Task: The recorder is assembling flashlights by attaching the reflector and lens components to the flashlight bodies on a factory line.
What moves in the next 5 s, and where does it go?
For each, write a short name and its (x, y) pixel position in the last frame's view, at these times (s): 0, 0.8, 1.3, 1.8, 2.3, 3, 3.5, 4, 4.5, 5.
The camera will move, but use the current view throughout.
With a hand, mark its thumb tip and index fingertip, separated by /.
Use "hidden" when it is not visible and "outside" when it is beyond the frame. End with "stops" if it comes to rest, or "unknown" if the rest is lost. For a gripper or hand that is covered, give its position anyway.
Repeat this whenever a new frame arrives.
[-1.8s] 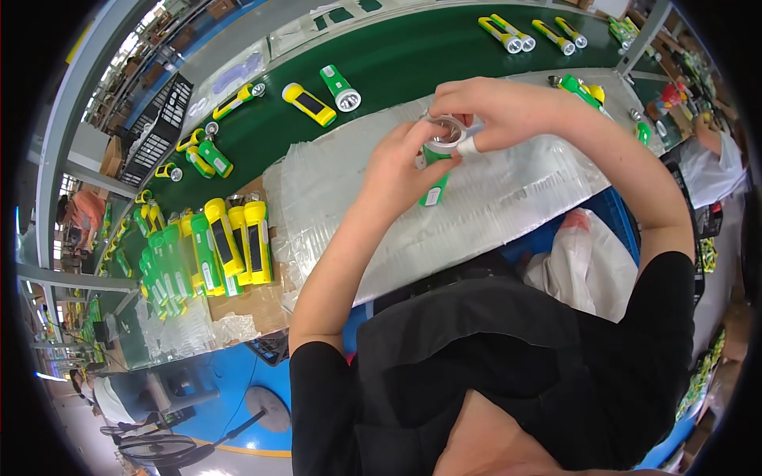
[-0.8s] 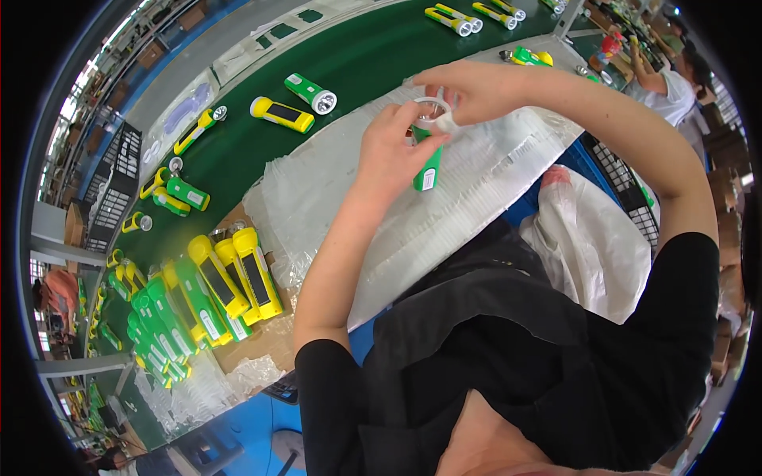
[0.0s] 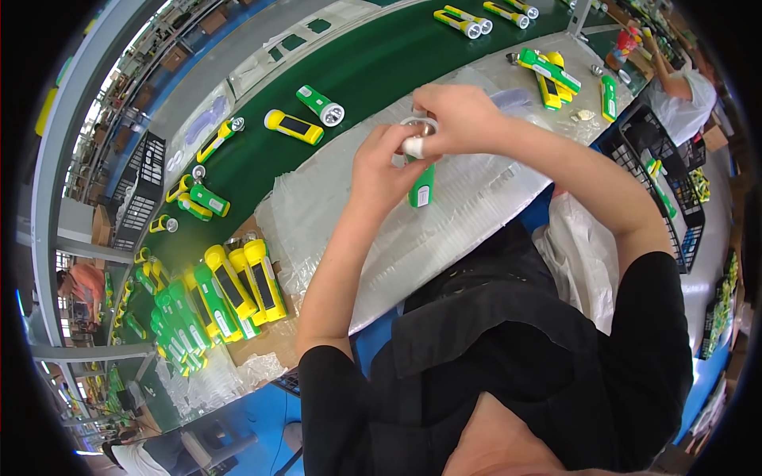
green and yellow flashlight: (420, 174) (455, 239) (421, 51) (441, 42) stops
white lens ring: (418, 129) (419, 219) (432, 58) (459, 50) stops
bunch of white rings: hidden hidden hidden hidden hidden (534, 288) (538, 286) (563, 283) (582, 290) (621, 253)
left hand: (432, 156)/(422, 129) (468, 208)/(477, 174) (447, 50)/(436, 36) (578, 271)/(582, 261) (544, 281)/(562, 266) (535, 284)/(551, 272) (536, 282)/(555, 267) (567, 276)/(584, 264) (587, 289)/(603, 277) (620, 257)/(636, 239)
right hand: (414, 151)/(423, 116) (471, 272)/(446, 257) (595, 272)/(593, 265) (612, 275)/(620, 272) (564, 314)/(568, 298) (543, 301)/(554, 283) (548, 291)/(558, 275) (569, 286)/(585, 272) (590, 298)/(607, 280) (624, 265)/(643, 240)

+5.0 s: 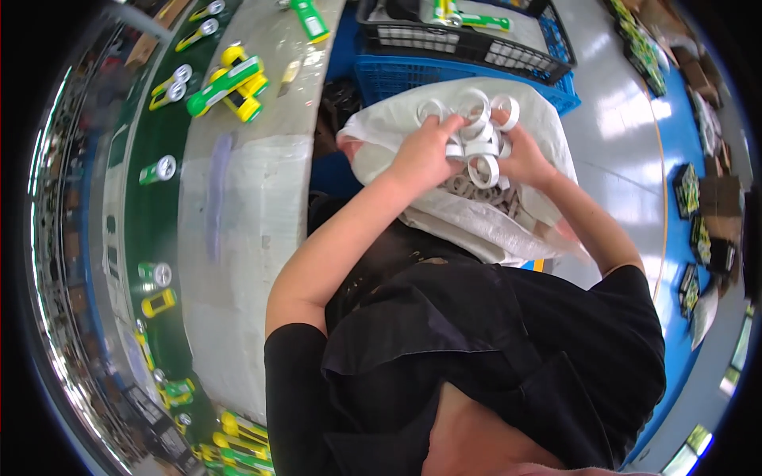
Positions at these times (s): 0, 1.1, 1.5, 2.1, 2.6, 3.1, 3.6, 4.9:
bunch of white rings: (475, 134) (222, 364) (222, 366) (238, 364) (231, 353) stops
yellow flashlight with solar panel: (158, 302) (158, 302) (158, 302) (158, 302) (158, 302) (166, 283) (159, 284) (139, 307)
green and yellow flashlight: (308, 18) (308, 18) (308, 18) (308, 18) (308, 18) (307, 18) outside (275, 305)
left hand: (461, 164)/(464, 126) (238, 381)/(209, 375) (234, 381)/(201, 383) (216, 376)/(201, 378) (162, 312)/(155, 308) (159, 275)/(151, 284) (161, 287)/(153, 271) (217, 317)/(217, 279)
right hand: (477, 164)/(478, 112) (235, 356)/(210, 352) (215, 336)/(216, 349) (221, 365)/(215, 355) (204, 258)/(196, 253) (283, 18)/outside outside (241, 310)/(233, 295)

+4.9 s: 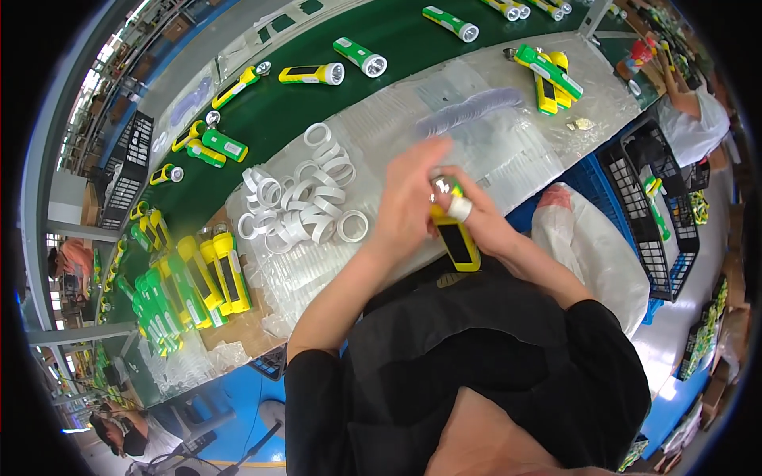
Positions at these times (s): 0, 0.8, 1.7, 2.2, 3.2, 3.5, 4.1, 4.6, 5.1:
green and yellow flashlight: (455, 228) (459, 219) (390, 164) (375, 158) (390, 165) (389, 166) (400, 166) stops
white lens ring: (317, 136) (317, 136) (314, 136) (344, 130) (395, 120) (393, 122) (408, 113) (409, 114) (406, 108)
left hand: (437, 182)/(450, 158) (438, 197)/(444, 163) (330, 129)/(306, 116) (351, 152)/(338, 120) (410, 156)/(396, 126) (411, 155)/(395, 127) (424, 147)/(410, 119) stops
right hand: (436, 200)/(425, 179) (451, 192)/(427, 177) (375, 149)/(368, 126) (356, 149)/(349, 123) (415, 136)/(397, 111) (427, 123)/(403, 118) (411, 132)/(420, 107) (410, 136)/(416, 104) (402, 136)/(416, 98)

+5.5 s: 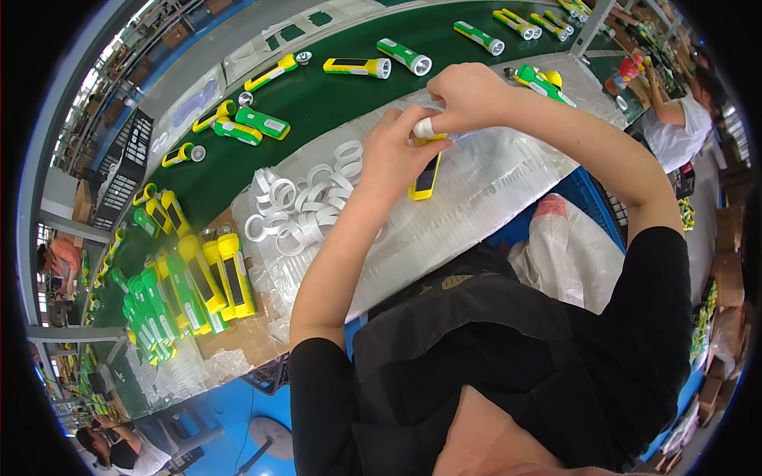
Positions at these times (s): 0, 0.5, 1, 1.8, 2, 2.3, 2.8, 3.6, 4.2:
green and yellow flashlight: (426, 167) (427, 152) (428, 22) (458, 29) stops
white lens ring: (432, 114) (460, 110) (463, 27) (470, 39) stops
green and yellow flashlight: (270, 73) (270, 73) (270, 73) (392, 100) (446, 166) (471, 225) (487, 203) (494, 201) (448, 154)
left hand: (447, 145)/(436, 119) (452, 177)/(437, 126) (348, 67)/(335, 33) (389, 117)/(378, 84) (410, 141)/(396, 104) (439, 168)/(453, 161) (465, 156)/(452, 127) (459, 181)/(470, 160) (366, 131)/(352, 108)
right hand: (433, 132)/(440, 98) (456, 125)/(441, 99) (455, 27)/(465, 25) (383, 93)/(389, 73) (431, 167)/(415, 148) (447, 231)/(436, 208) (470, 174)/(453, 164) (471, 178)/(448, 168) (432, 136)/(414, 123)

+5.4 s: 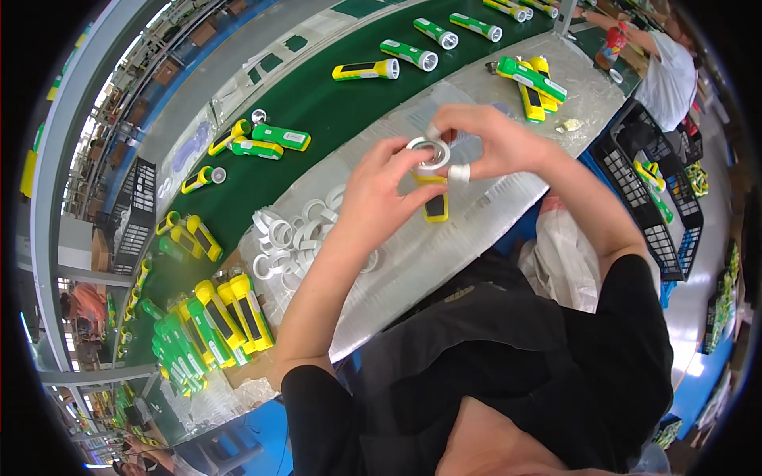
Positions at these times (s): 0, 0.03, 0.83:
left hand: (433, 190)/(428, 157) (436, 189)/(429, 156) (453, 174)/(440, 152)
right hand: (445, 171)/(427, 131) (446, 170)/(427, 133) (439, 163)/(448, 133)

